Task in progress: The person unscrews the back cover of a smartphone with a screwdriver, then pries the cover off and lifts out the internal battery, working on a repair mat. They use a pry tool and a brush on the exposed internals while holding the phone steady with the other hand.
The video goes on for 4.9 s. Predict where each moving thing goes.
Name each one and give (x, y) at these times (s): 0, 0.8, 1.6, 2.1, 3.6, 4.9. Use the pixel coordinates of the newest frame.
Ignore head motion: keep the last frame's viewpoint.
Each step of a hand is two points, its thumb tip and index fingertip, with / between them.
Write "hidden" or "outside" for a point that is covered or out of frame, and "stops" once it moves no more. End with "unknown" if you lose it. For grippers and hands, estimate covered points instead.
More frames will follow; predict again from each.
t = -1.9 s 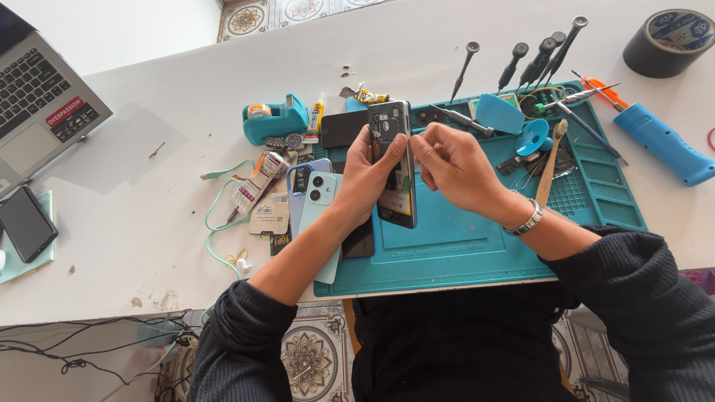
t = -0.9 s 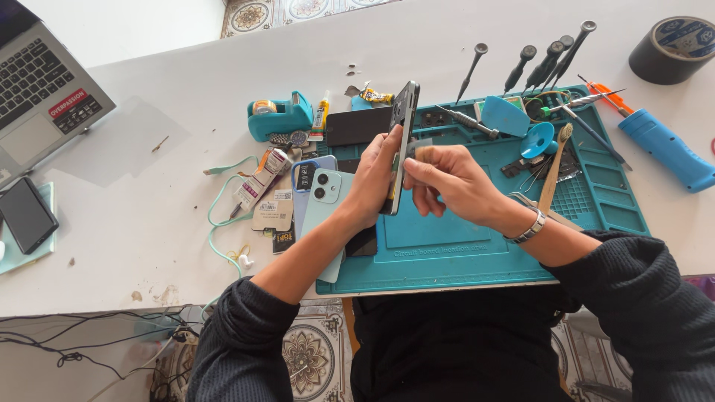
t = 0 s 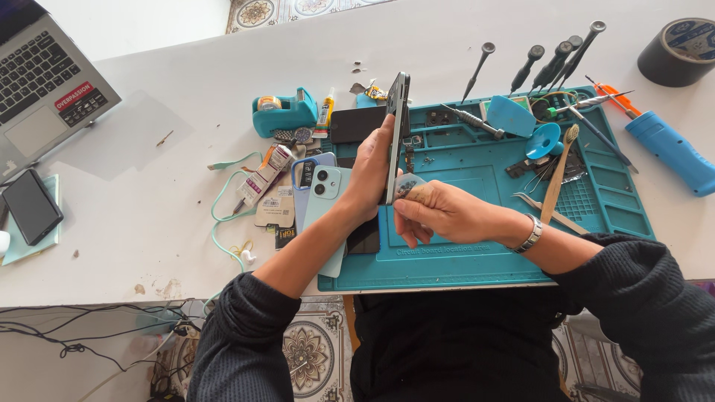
smartphone body with screen and yellow-edged battery: (398, 137) (396, 133) (379, 124) (378, 125) (378, 118) (381, 133)
light-blue phone back frame: (395, 137) (392, 132) (376, 124) (374, 125) (375, 118) (381, 135)
small thin pry pick: (408, 186) (398, 202) (407, 187) (406, 179) (392, 194) (453, 148)
left hand: (387, 119)/(401, 141) (385, 116)/(398, 135) (364, 111)/(387, 120) (359, 111)/(384, 136) (341, 102)/(379, 128) (386, 122)/(404, 122)
right hand: (398, 205)/(406, 236) (390, 213)/(398, 226) (399, 198)/(408, 199) (398, 191)/(397, 189) (397, 195)/(395, 186) (424, 149)/(428, 124)

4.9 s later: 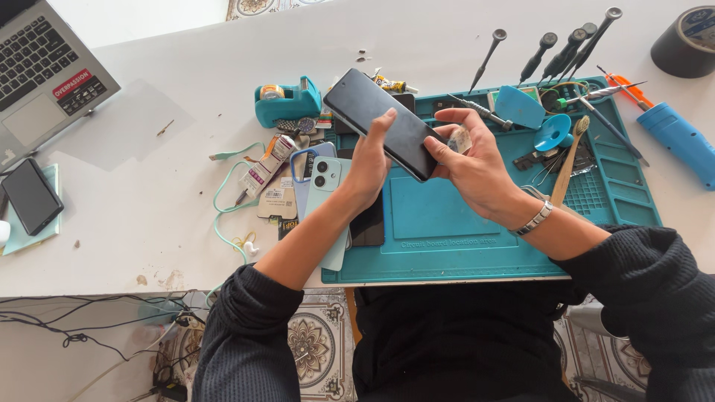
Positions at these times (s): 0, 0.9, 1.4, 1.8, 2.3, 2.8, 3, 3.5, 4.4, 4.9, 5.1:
smartphone body with screen and yellow-edged battery: (385, 124) (391, 117) (369, 110) (374, 111) (378, 114) (386, 126) (386, 127) (395, 133) stops
light-blue phone back frame: (385, 126) (391, 115) (369, 110) (374, 110) (378, 112) (386, 122) (386, 123) (395, 129) stops
small thin pry pick: (459, 140) (477, 105) (457, 108) (453, 112) (454, 112) (453, 107) (453, 107) (455, 107) (449, 109) stops
left hand: (391, 113)/(408, 113) (412, 125)/(405, 108) (386, 107)/(377, 100) (391, 110)/(384, 104) (398, 116)/(392, 107) (412, 129)/(406, 107) (414, 128)/(407, 107) (421, 134)/(419, 111) stops
right hand: (430, 140)/(434, 116) (472, 115)/(473, 90) (454, 113)/(455, 125) (449, 117)/(451, 132) (450, 118)/(452, 129) (453, 107)/(455, 96) (453, 109)/(455, 94) (458, 116)/(455, 103) (454, 119)/(448, 102) stops

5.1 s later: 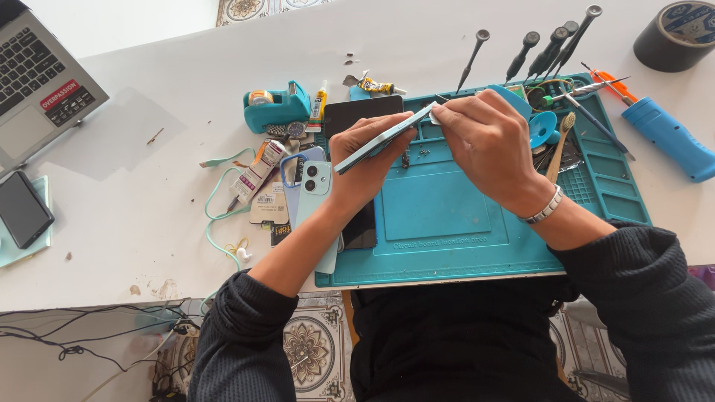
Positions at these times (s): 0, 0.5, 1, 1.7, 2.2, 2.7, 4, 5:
smartphone body with screen and yellow-edged battery: (385, 138) (382, 139) (383, 142) (382, 143) (389, 151) (399, 160) (396, 166) (407, 170)
light-blue phone back frame: (385, 136) (381, 135) (380, 138) (379, 139) (388, 148) (395, 159) (393, 165) (404, 169)
small thin pry pick: (436, 114) (439, 112) (436, 118) (429, 124) (424, 129) (429, 139) (420, 173) (430, 183)
left hand: (412, 137)/(409, 113) (411, 138)/(408, 115) (414, 142)/(413, 119) (413, 140)/(418, 118) (415, 145)/(420, 112) (416, 164)/(418, 122) (417, 169)/(419, 125) (417, 168)/(430, 126)
right hand: (442, 121)/(433, 105) (446, 116)/(437, 104) (442, 122)/(436, 113) (436, 124)/(430, 115) (432, 136)/(423, 124) (419, 149)/(423, 144) (414, 182)/(425, 177) (427, 182)/(431, 175)

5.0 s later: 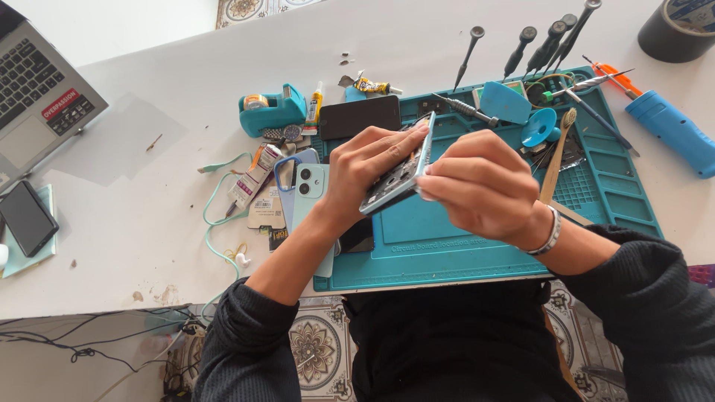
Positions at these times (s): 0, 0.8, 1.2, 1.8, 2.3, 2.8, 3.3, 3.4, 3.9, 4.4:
smartphone body with screen and yellow-edged battery: (404, 171) (407, 159) (419, 138) (437, 155) (436, 160) (430, 166) (435, 185) (436, 185) (442, 186) (445, 163)
light-blue phone back frame: (401, 170) (407, 158) (418, 136) (432, 133) (424, 134) (425, 137) (424, 142) (429, 144) (414, 133) (389, 141)
small thin pry pick: (426, 184) (466, 177) (487, 127) hidden hidden (481, 105) (454, 116) (463, 118) (459, 142) (471, 93)
left hand: (415, 168)/(426, 126) (403, 145)/(407, 110) (431, 168)/(407, 108) (415, 131)/(434, 137) (408, 140)/(427, 132) (400, 137)/(423, 142) (413, 146)/(433, 144) (412, 145)/(433, 145) (412, 146)/(439, 149) (417, 144)/(435, 140)
right hand: (424, 184)/(427, 176) (394, 205)/(455, 147) (425, 170)/(471, 120) (460, 88)/(430, 106) (448, 93)/(440, 106) (450, 94)/(469, 103) (460, 124)/(449, 111) (459, 122)/(455, 113) (455, 129)/(460, 134) (470, 79)/(474, 83)

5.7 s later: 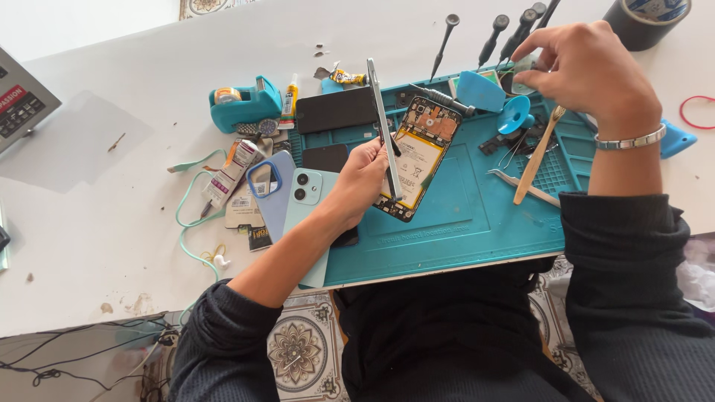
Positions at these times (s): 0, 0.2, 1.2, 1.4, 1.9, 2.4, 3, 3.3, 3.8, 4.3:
smartphone body with screen and yellow-edged battery: (418, 159) (416, 160) (423, 167) (421, 168) (418, 168) (417, 169) (416, 170) (418, 161) (411, 128) (463, 66)
light-blue phone back frame: (384, 130) (380, 130) (375, 139) (376, 139) (387, 136) (389, 136) (387, 137) (381, 131) (341, 133) (329, 134)
dark blue metal tweezers: hidden hidden (469, 111) (467, 116) (459, 120) (454, 121) (457, 124) (470, 85) (455, 105) (535, 31)
left hand: (390, 146)/(409, 151) (391, 144)/(407, 155) (398, 142)/(409, 169) (396, 144)/(410, 168) (395, 150)/(410, 165) (393, 149)/(410, 163) (394, 152)/(409, 167) (391, 142)/(409, 157) (374, 118)/(397, 122) (354, 107)/(380, 104)
right hand: (521, 79)/(518, 55) (509, 87)/(514, 61) (443, 124)/(443, 114) (443, 133)/(450, 126) (437, 134)/(446, 126) (434, 133)/(442, 126) (434, 136)/(442, 131) (434, 104)/(459, 77) (417, 128)/(418, 124) (480, 61)/(476, 47)

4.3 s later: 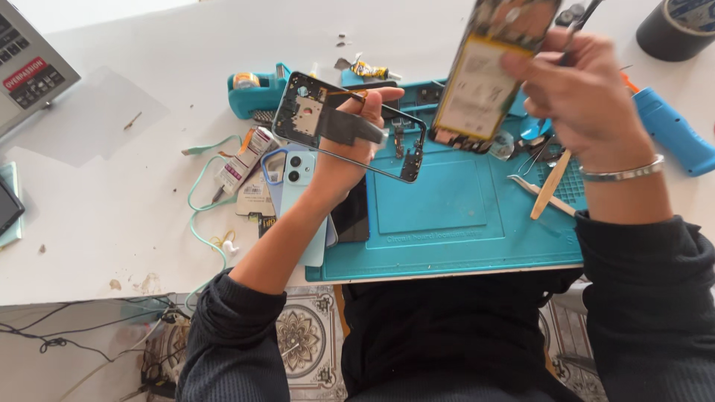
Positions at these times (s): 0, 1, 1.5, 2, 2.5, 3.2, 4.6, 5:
smartphone body with screen and yellow-edged battery: (492, 65) (518, 56) (513, 62) (488, 79) (492, 74) (494, 72) (492, 77) (480, 93)
light-blue phone back frame: (350, 126) (411, 167) (437, 191) (443, 184) stops
dark blue metal tweezers: (573, 33) (611, 30) (607, 35) (564, 50) (567, 45) (569, 47) (571, 49) (559, 52)
left hand: (376, 100)/(401, 99) (365, 96)/(413, 122) (419, 170)/(427, 158) (416, 232)/(436, 156) (420, 219)/(434, 152) (456, 259)/(470, 199) (456, 217)/(464, 181) (452, 210)/(451, 177)
right hand: (510, 61)/(507, 46) (551, 33)/(552, 30) (548, 35)/(547, 39) (510, 59)/(513, 66) (512, 50)/(509, 57) (513, 49)/(510, 56) (510, 56)/(510, 61) (506, 66)/(503, 73)

